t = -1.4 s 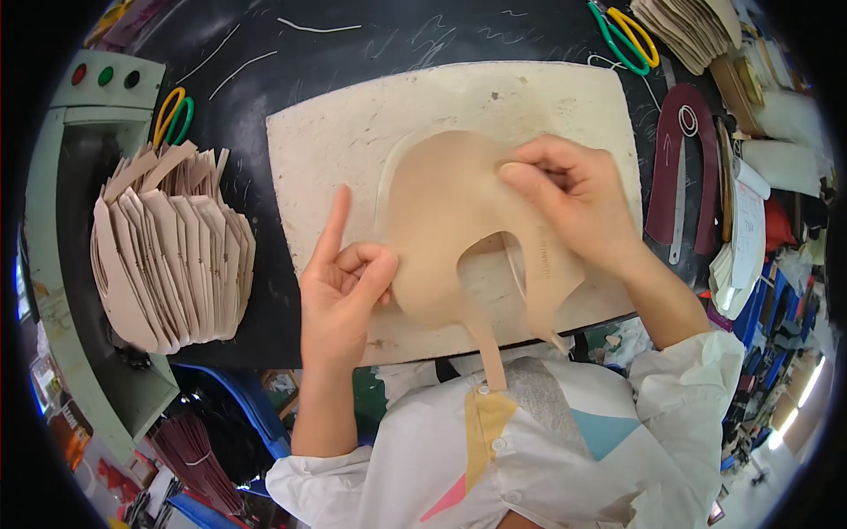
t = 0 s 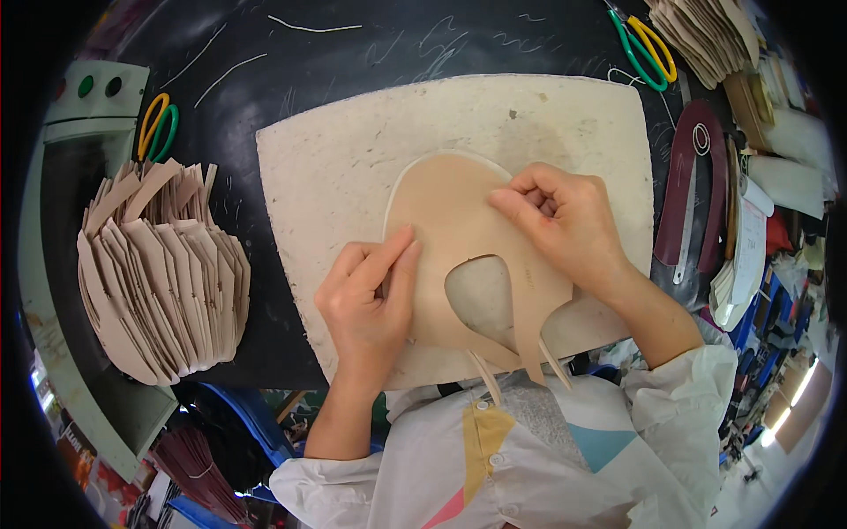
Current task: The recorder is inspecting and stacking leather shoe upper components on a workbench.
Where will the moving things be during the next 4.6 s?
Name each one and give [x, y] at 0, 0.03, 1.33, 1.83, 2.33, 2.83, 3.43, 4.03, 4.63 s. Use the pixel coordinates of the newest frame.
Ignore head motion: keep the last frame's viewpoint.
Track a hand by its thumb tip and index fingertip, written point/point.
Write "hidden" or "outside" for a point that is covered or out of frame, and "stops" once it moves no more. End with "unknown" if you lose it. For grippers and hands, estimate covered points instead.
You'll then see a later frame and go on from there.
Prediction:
beige leather shoe upper: [466, 238] [465, 238] [462, 238] [434, 277] [417, 238] [421, 258] [94, 317] [154, 281] [156, 305]
left hand: [409, 249]/[404, 227] [409, 248]/[405, 227] [480, 280]/[528, 244] [412, 233]/[434, 201] [495, 378]/[446, 276] [525, 369]/[505, 285] [114, 385]/[103, 361] [193, 336]/[205, 315] [176, 342]/[181, 304]
right hand: [498, 199]/[510, 198] [498, 199]/[510, 199] [542, 265]/[553, 264] [636, 335]/[636, 323] [523, 304]/[536, 293] [530, 261]/[552, 257] [481, 202]/[496, 201] [172, 338]/[141, 294] [160, 360]/[147, 279]

